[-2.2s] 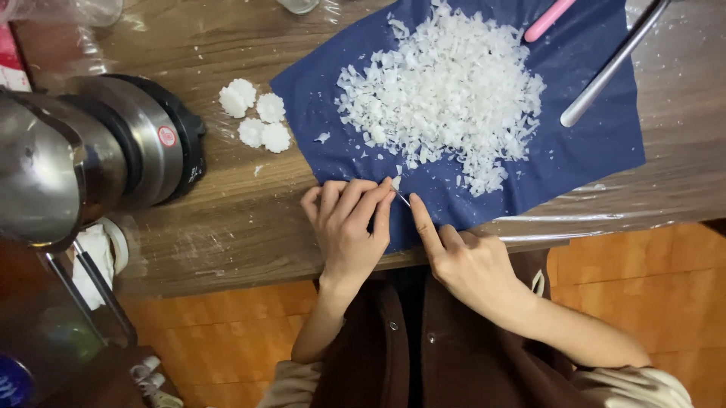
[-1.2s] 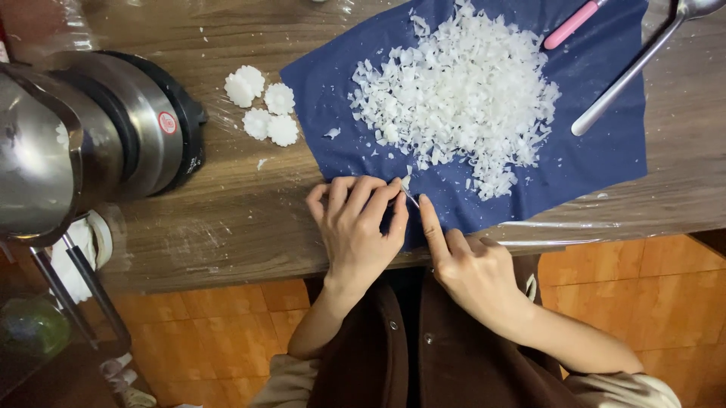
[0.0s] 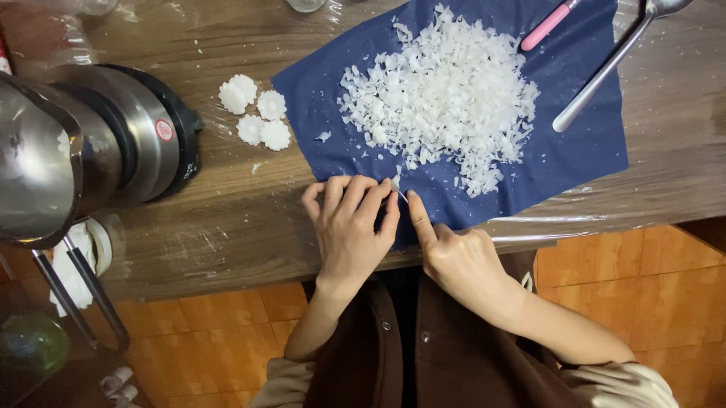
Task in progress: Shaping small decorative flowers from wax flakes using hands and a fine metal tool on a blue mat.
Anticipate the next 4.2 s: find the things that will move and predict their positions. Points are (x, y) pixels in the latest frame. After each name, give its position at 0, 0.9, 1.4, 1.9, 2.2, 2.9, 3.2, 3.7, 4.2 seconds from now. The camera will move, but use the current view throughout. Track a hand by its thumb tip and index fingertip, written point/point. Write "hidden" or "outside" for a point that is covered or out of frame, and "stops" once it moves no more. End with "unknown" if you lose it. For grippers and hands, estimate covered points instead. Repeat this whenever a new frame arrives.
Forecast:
thin metal sculpting tool: (404, 198) (401, 192) (402, 189) (437, 168) (428, 168) (426, 189) (425, 195) (421, 203) (479, 168)
left hand: (393, 192)/(391, 186) (394, 192)/(391, 188) (391, 193)/(391, 189) (386, 194)/(392, 183) (401, 196)/(393, 166) (434, 157)/(430, 118) (397, 197)/(384, 185) (395, 191)/(392, 190) (405, 186)/(390, 162)
right hand: (438, 246)/(412, 195) (443, 233)/(411, 190) (447, 221)/(412, 187) (481, 208)/(445, 169) (463, 208)/(435, 171) (464, 227)/(435, 193) (460, 225)/(435, 195) (455, 232)/(428, 201) (492, 198)/(473, 176)

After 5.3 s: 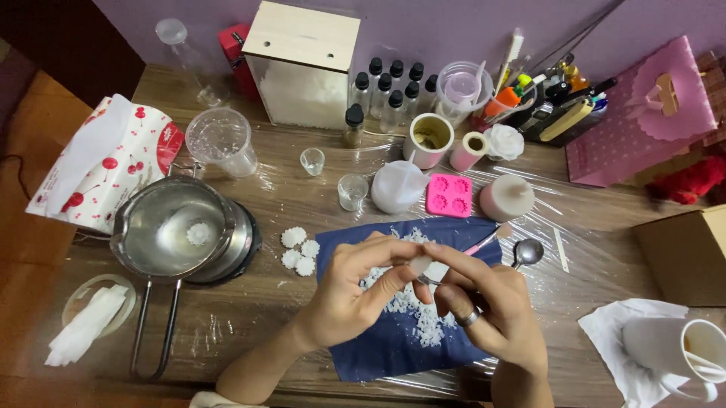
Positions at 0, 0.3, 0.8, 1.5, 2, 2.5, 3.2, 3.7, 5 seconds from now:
thin metal sculpting tool: (436, 283) (436, 288) (432, 291) (457, 286) (437, 277) (453, 273) (451, 297) (453, 287) (391, 328)
white wick with wax lump: (421, 267) (421, 273) (416, 280) (441, 280) (422, 273) (434, 275) (433, 282) (425, 274) (377, 312)
left hand: (421, 269)/(434, 268) (418, 283)/(426, 267) (414, 295)/(418, 288) (430, 282)/(422, 290) (431, 292)/(420, 300) (424, 274)/(424, 289) (424, 289)/(406, 303) (427, 272)/(438, 259) (378, 309)/(377, 310)
right hand: (446, 287)/(430, 247) (440, 290)/(427, 257) (436, 297)/(420, 267) (430, 301)/(441, 280) (435, 285)/(444, 299) (442, 279)/(435, 284) (431, 288)/(429, 286) (435, 279)/(425, 281) (399, 340)/(399, 333)

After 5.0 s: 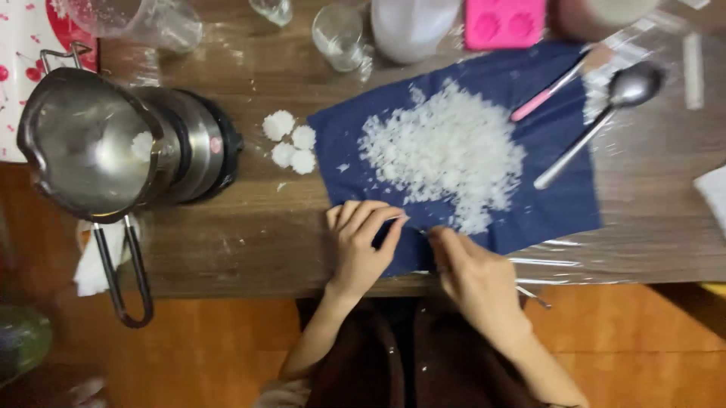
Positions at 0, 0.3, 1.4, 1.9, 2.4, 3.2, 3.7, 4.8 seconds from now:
thin metal sculpting tool: (424, 232) (420, 224) (417, 223) (416, 224) (414, 224) (412, 222) (410, 220) (487, 283)
right hand: (435, 246)/(435, 237) (438, 236)/(430, 231) (441, 233)/(427, 226) (446, 241)/(429, 223) (441, 237)/(430, 219) (438, 239)/(429, 218) (433, 233)/(429, 217) (424, 222)/(425, 211)

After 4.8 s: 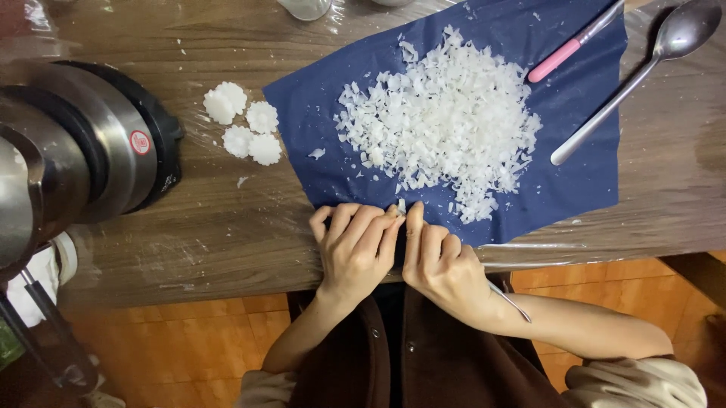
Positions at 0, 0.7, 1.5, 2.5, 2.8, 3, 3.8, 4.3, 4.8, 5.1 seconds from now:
thin metal sculpting tool: (499, 294) (428, 209) (412, 219) (410, 218) (406, 218) (406, 218) (404, 220) (413, 229) (410, 216) (409, 219)
left hand: (397, 212)/(395, 221) (398, 212)/(394, 218) (404, 221)/(402, 216) (396, 220)/(398, 208) (396, 211)/(396, 216) (394, 210)/(398, 214) (393, 210)/(396, 218) (394, 206)/(393, 216) (474, 329)/(463, 260) (470, 303)/(453, 275)
right hand: (422, 221)/(422, 206) (453, 240)/(432, 202) (430, 249)/(411, 219) (432, 250)/(410, 218) (426, 251)/(412, 217) (431, 256)/(413, 217) (437, 252)/(413, 213) (434, 274)/(421, 222) (446, 285)/(431, 271) (444, 289)/(443, 296)

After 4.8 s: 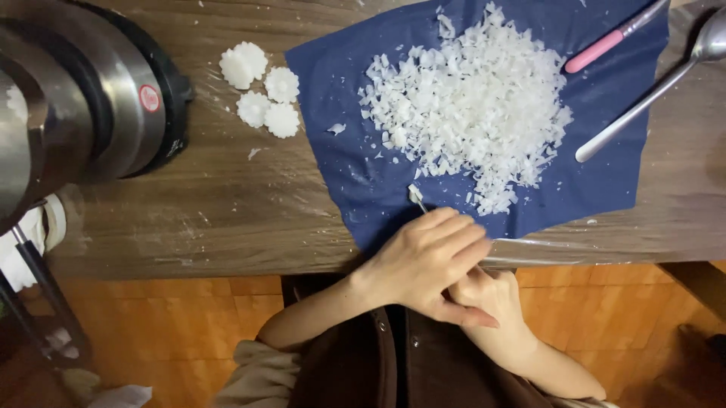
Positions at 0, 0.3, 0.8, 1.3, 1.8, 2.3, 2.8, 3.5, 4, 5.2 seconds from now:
thin metal sculpting tool: (423, 207) (426, 210) (423, 209) (421, 206) (420, 208) (419, 202) (432, 229) (433, 236) (504, 219) (481, 156)
white wick with wax lump: (415, 195) (415, 195) (415, 195) (415, 195) (415, 195) (415, 195) (413, 205) (412, 216) (444, 211) (441, 164)
left hand: (496, 327)/(485, 256) (492, 300)/(473, 270) (484, 295)/(460, 269) (479, 297)/(458, 269) (482, 325)/(460, 287) (478, 309)/(477, 271) (421, 217)/(414, 217) (418, 227)/(412, 230) (453, 227)/(445, 243) (432, 180)/(453, 158)
right hand: (454, 280)/(441, 264) (452, 284)/(451, 290) (443, 286)/(442, 298) (440, 283)/(443, 294) (435, 268)/(432, 278) (452, 268)/(446, 243) (472, 270)/(440, 224) (464, 268)/(445, 232) (469, 246)/(478, 202) (448, 161)/(439, 134)

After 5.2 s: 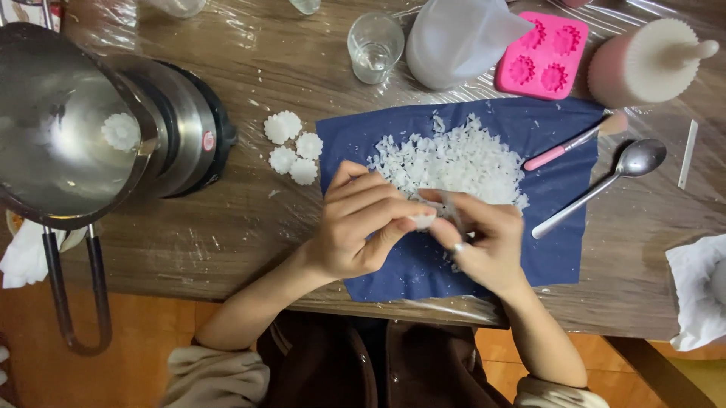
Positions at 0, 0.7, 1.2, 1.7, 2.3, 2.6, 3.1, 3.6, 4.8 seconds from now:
thin metal sculpting tool: (454, 215) (476, 227) (463, 239) (475, 232) (478, 208) (484, 215) (477, 229) (480, 237) (504, 212)
white wick with wax lump: (423, 219) (449, 240) (438, 244) (445, 229) (428, 211) (443, 225) (438, 234) (430, 226) (437, 221)
left hand: (416, 222)/(432, 211) (435, 234)/(422, 242) (436, 231)/(409, 274) (350, 183)/(336, 224) (415, 214)/(406, 236) (430, 224)/(419, 241) (427, 226)/(419, 245) (422, 220)/(408, 243) (427, 217)/(435, 212)
right hand: (429, 216)/(424, 195) (436, 245)/(438, 227) (446, 241)/(437, 240) (444, 235)/(437, 237) (438, 227)/(442, 205) (439, 226)/(444, 214) (435, 231)/(435, 228) (438, 224)/(440, 221) (457, 217)/(460, 218)

